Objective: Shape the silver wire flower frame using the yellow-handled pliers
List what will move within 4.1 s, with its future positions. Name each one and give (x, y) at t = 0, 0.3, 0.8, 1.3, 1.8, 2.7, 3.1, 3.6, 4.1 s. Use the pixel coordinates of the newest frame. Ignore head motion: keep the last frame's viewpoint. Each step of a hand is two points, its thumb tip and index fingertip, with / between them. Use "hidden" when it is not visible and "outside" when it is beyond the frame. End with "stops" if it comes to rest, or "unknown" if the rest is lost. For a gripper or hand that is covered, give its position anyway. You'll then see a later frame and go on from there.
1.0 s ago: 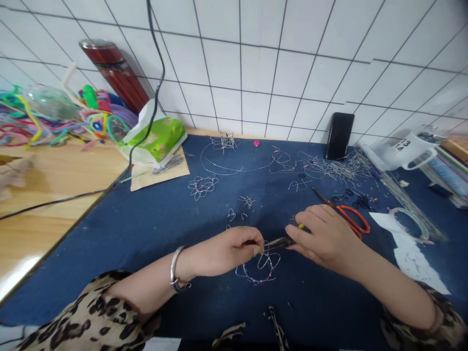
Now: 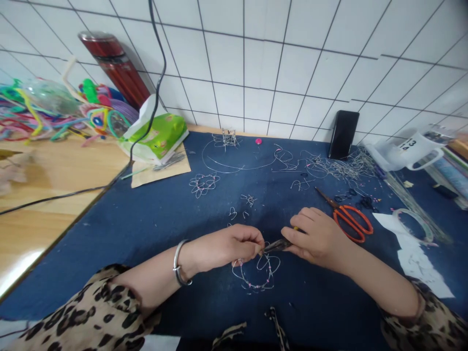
yellow-handled pliers: (284, 243) (285, 242) (285, 238) (285, 238) (286, 236) (283, 233) (283, 233) (284, 233) (291, 218)
silver wire flower frame: (256, 270) (256, 268) (258, 261) (257, 255) (259, 248) (262, 239) stops
left hand: (260, 252)/(261, 258) (261, 249)/(261, 255) (262, 243)/(263, 249) (262, 245)/(263, 246) (260, 239)/(261, 242) (254, 233)/(258, 234) (253, 234)/(256, 238) (256, 233)/(258, 237) (258, 227)/(257, 231)
right hand: (288, 246)/(285, 234) (288, 243)/(286, 233) (285, 244)/(288, 235) (283, 245)/(286, 239) (284, 242)/(287, 233) (282, 238)/(287, 232) (283, 239)/(288, 235) (283, 239)/(288, 235) (289, 225)/(293, 213)

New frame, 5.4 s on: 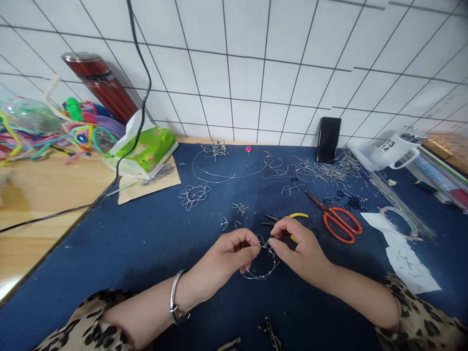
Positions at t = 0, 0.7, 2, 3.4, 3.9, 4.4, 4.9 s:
silver wire flower frame: (260, 259) (260, 264) (261, 268) (260, 274) stops
left hand: (259, 248)/(259, 251) (262, 253)/(260, 257) (263, 257)/(265, 257) (263, 248)/(262, 262) (263, 250)/(263, 259) (263, 250)/(264, 258) (261, 249)/(263, 253)
right hand: (275, 241)/(274, 237) (270, 240)/(268, 244) (269, 244)/(268, 246) (265, 249)/(263, 251) stops

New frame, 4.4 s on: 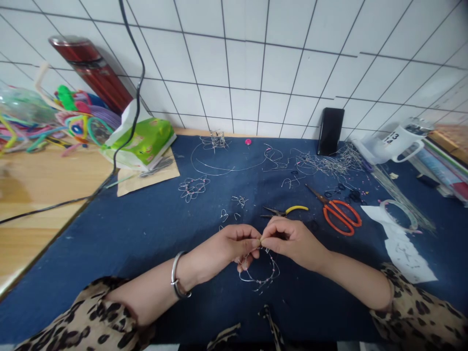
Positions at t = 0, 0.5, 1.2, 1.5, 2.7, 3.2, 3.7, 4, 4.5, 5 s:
left hand: (263, 241)/(263, 249) (261, 240)/(263, 244) (260, 237)/(262, 242) (261, 239)/(260, 245) (262, 244)/(263, 235) (263, 248)/(263, 241) (262, 249)/(262, 241) (262, 248)/(261, 250) (260, 242)/(256, 244) (260, 248)/(260, 248)

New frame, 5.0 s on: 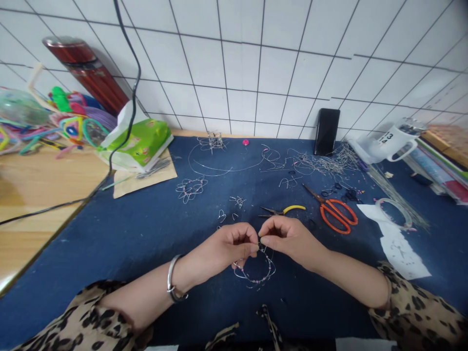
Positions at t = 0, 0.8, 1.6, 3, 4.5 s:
silver wire flower frame: (254, 264) (256, 259) (258, 257) (254, 259) (247, 241)
left hand: (258, 248)/(257, 248) (258, 242)/(255, 242) (252, 244)/(255, 247) (253, 244)/(254, 246) (245, 228)/(244, 230)
right hand: (264, 240)/(262, 237) (265, 234)/(265, 236) (262, 251)/(267, 253) (263, 249)/(264, 253) (290, 224)/(281, 205)

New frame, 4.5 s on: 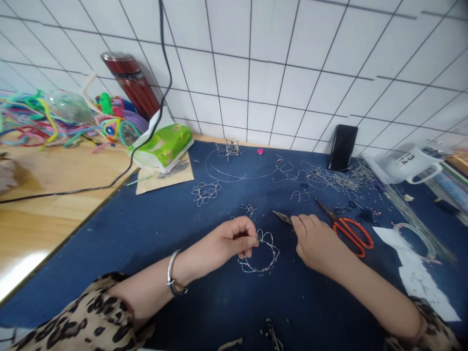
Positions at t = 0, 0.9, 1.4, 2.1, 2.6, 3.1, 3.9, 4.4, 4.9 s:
yellow-handled pliers: (290, 221) (285, 241) (286, 246) (284, 248) (284, 250) (284, 249) stops
left hand: (257, 240)/(256, 242) (256, 238)/(256, 239) (257, 244)/(258, 248) (255, 247)/(257, 254) (253, 246)/(257, 252) (251, 245)/(256, 251) (253, 243)/(257, 249) stops
right hand: (300, 240)/(293, 219) (292, 247)/(288, 236) (291, 252)/(288, 239) (288, 253)/(288, 241) (287, 257)/(287, 243) (287, 257)/(288, 244) (288, 255)/(289, 242) stops

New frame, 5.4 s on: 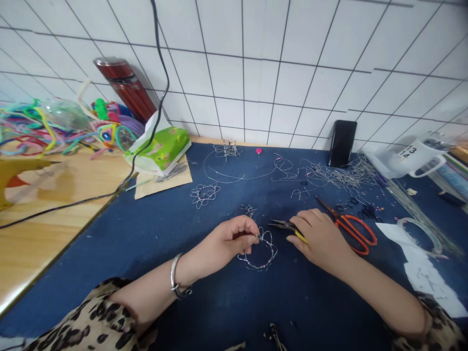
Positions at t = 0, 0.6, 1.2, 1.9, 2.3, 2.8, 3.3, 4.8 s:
silver wire flower frame: (258, 252) (260, 251) (260, 247) (240, 214) (251, 235) (259, 248) (261, 259) (229, 207)
left hand: (256, 239)/(257, 238) (255, 240)/(260, 241) (254, 235)/(258, 235) (232, 206)/(232, 205) (248, 224)/(250, 223) (257, 236)/(259, 234) (261, 246)/(264, 226) (223, 197)/(221, 192)
right hand: (291, 236)/(292, 223) (293, 236)/(294, 223) (292, 239)/(290, 226) (293, 240)/(289, 228) (289, 242)/(286, 228) (281, 249)/(276, 251) (279, 253)/(281, 263) (242, 247)/(239, 246)

